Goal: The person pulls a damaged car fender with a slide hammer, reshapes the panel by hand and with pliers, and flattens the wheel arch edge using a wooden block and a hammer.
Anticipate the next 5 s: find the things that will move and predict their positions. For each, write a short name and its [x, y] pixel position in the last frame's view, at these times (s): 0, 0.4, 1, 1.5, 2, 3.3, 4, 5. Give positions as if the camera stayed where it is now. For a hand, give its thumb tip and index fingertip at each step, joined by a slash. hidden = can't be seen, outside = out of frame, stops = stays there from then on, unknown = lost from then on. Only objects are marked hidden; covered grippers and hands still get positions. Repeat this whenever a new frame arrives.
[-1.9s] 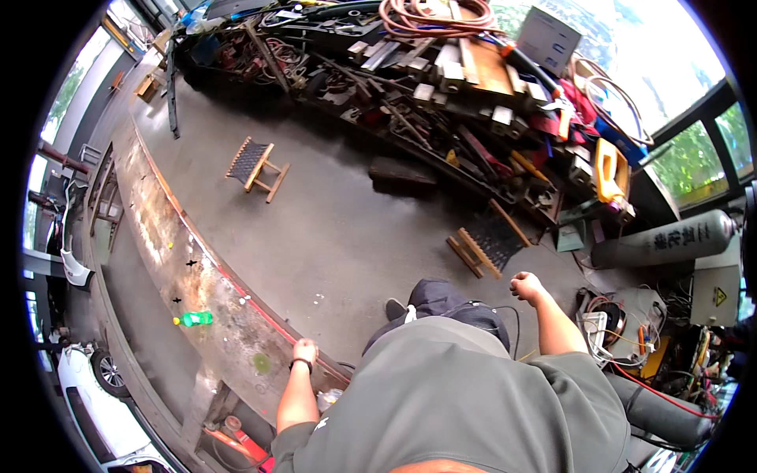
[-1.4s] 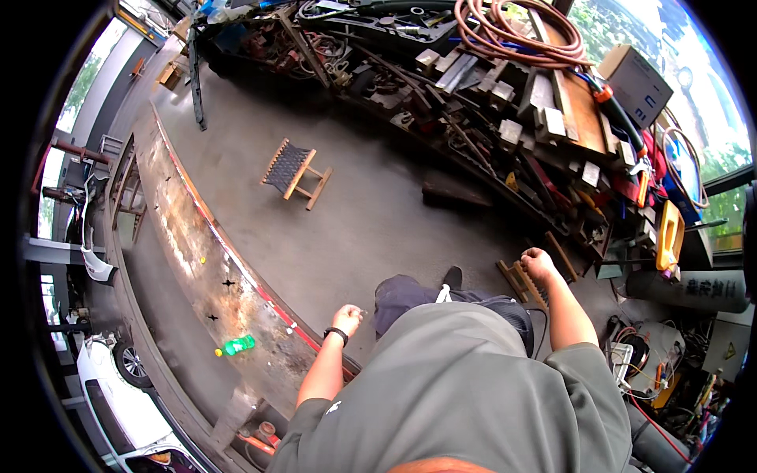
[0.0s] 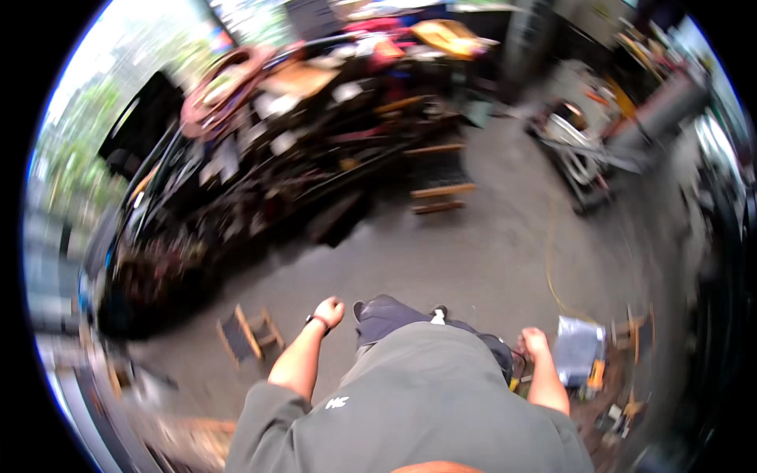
left hand: [341, 305]/[340, 307] [380, 261]/[379, 265] [567, 168]/[562, 169] [645, 213]/[641, 214] [640, 213]/[637, 214] [670, 168]/[666, 169] [666, 149]/[664, 151] [687, 118]/[685, 119]
right hand: [524, 331]/[522, 333] [546, 322]/[543, 324] [575, 325]/[571, 324] [646, 302]/[644, 301] [645, 330]/[643, 331] [704, 224]/[702, 225] [699, 173]/[697, 174] [708, 164]/[707, 165]

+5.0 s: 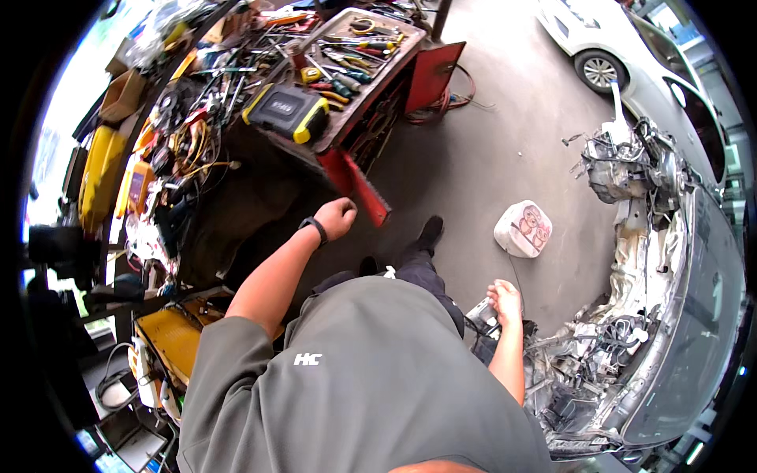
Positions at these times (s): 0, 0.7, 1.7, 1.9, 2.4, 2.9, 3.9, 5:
red tool cabinet door: [433, 77] [433, 77] [433, 77] [433, 77] [433, 77] [432, 81] [426, 91] hidden
left hand: [350, 213]/[350, 212] [346, 208]/[346, 212] [399, 79]/[397, 82] [392, 101]/[393, 107] [448, 138]/[448, 141] [485, 178]/[486, 183] [491, 251]/[490, 251] [453, 317]/[453, 314]
right hand: [497, 283]/[495, 280] [519, 182]/[516, 183] [533, 133]/[531, 136] [527, 81]/[526, 83] [486, 51]/[484, 54] [463, 67]/[456, 66] [429, 108]/[425, 113] [339, 194]/[341, 194]

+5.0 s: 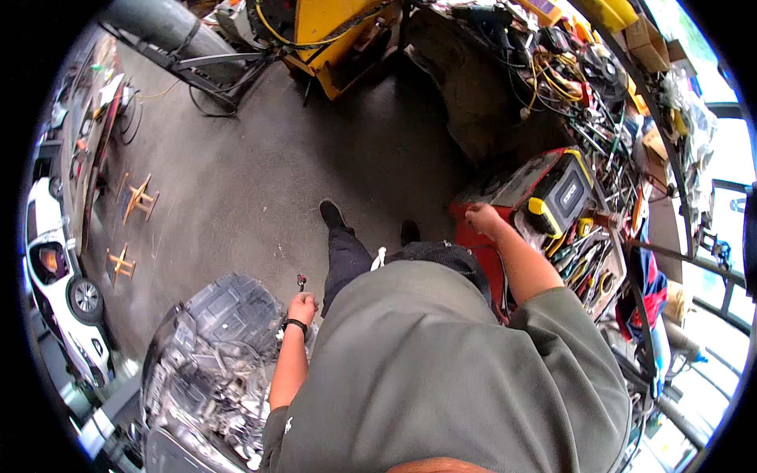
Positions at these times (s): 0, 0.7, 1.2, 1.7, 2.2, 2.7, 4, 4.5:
left hand: [310, 296]/[312, 295] [266, 221]/[270, 222] [297, 250]/[302, 252] [236, 248]/[240, 249] [198, 235]/[202, 233] [178, 147]/[178, 149] outside outside
right hand: [466, 214]/[464, 215] [428, 195]/[430, 196] [420, 148]/[424, 150] [320, 107]/[324, 107] [287, 112]/[292, 114] [278, 109]/[283, 110] [354, 76]/[359, 73] [332, 69]/[341, 65]

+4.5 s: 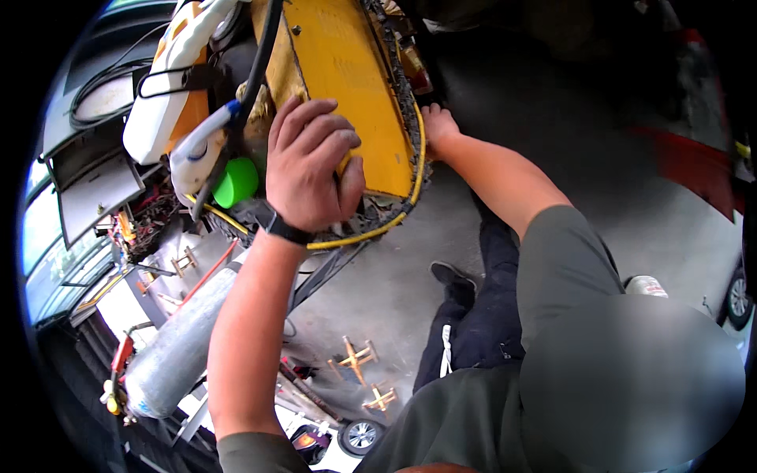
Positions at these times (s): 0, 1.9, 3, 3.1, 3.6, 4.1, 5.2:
wooden block: hidden [454, 404] [447, 442] [445, 439] [432, 461] [417, 455] [361, 449]
left hand: [347, 158]/[352, 143] [456, 402]/[453, 401] [444, 442]/[446, 440] [445, 441]/[449, 439] [430, 459]/[432, 457] [418, 456]/[421, 455] [364, 452]/[365, 451]
right hand: [432, 141]/[430, 124] [358, 414]/[359, 410] [373, 437]/[374, 435] [373, 440]/[373, 438] [372, 425]/[373, 425] [363, 453]/[364, 450] [342, 450]/[343, 448]

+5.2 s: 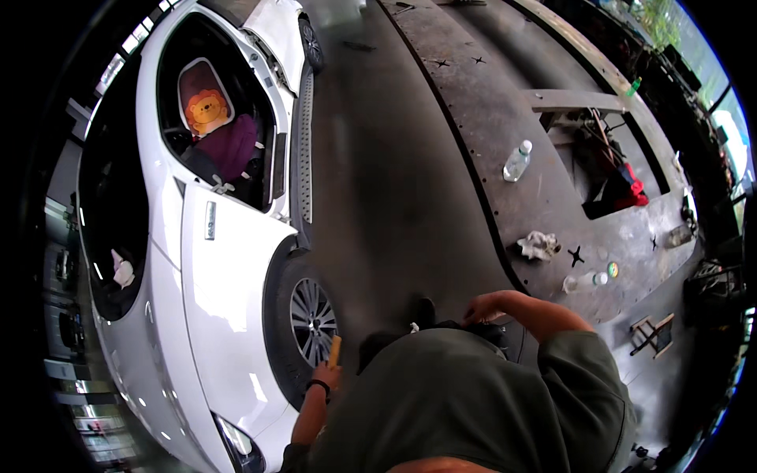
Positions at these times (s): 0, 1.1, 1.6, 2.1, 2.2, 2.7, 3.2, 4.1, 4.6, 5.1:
wooden block: [335, 352] [329, 117] [327, 128] [322, 35] [321, 28] [315, 28] [304, 35] [296, 32] stops
L-shaped metal pry bar: hidden [408, 6] [408, 6] [408, 6] [408, 6] [408, 6] [408, 6] [406, 9] [338, 15] [325, 13]
left hand: [337, 368]/[332, 367] [326, 123]/[321, 127] [330, 129]/[325, 136] [323, 37]/[320, 42] [324, 30]/[324, 34] [318, 28]/[316, 31] [310, 35]/[302, 37] [302, 33]/[297, 34] stops
right hand: [463, 328]/[467, 327] [435, 148]/[432, 154] [404, 39]/[405, 43] [418, 48]/[419, 52] [414, 45]/[416, 50] [399, 11]/[400, 14] [395, 10]/[400, 13] [405, 14]/[406, 12] [345, 12]/[344, 14] [329, 14]/[328, 15]

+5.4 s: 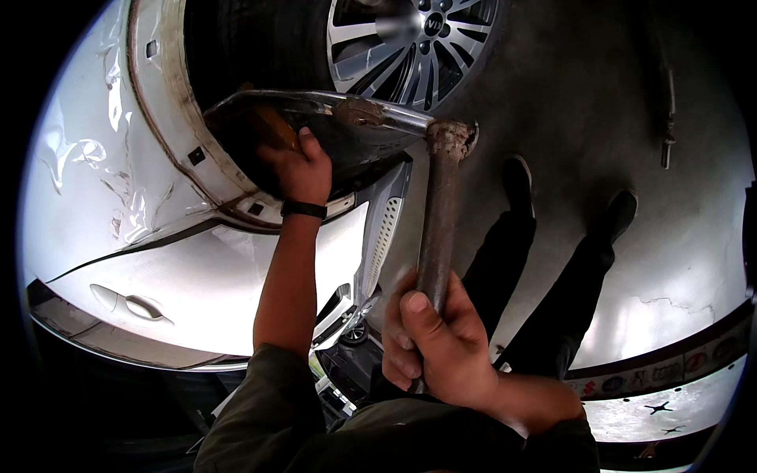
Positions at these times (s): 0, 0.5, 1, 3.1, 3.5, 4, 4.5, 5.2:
wooden block: [273, 128] [283, 119] [296, 117] [313, 99] [326, 94] [313, 95] [324, 92] [318, 96]
L-shaped metal pry bar: [445, 138] [369, 174] [329, 156] [376, 147] [381, 142] [387, 137] [384, 141] [390, 130]
left hand: [307, 129]/[268, 137] [317, 125]/[280, 133] [322, 140]/[306, 141] [326, 132]/[297, 134] [340, 133]/[309, 131] [336, 131]/[304, 133] [342, 130]/[309, 136] [335, 130]/[297, 135]
right hand: [415, 295]/[408, 294] [412, 285]/[394, 299] [386, 267]/[396, 291] [432, 234]/[463, 221] [441, 225]/[472, 210] [443, 227]/[477, 207] [438, 232]/[469, 222] [448, 216]/[479, 199]

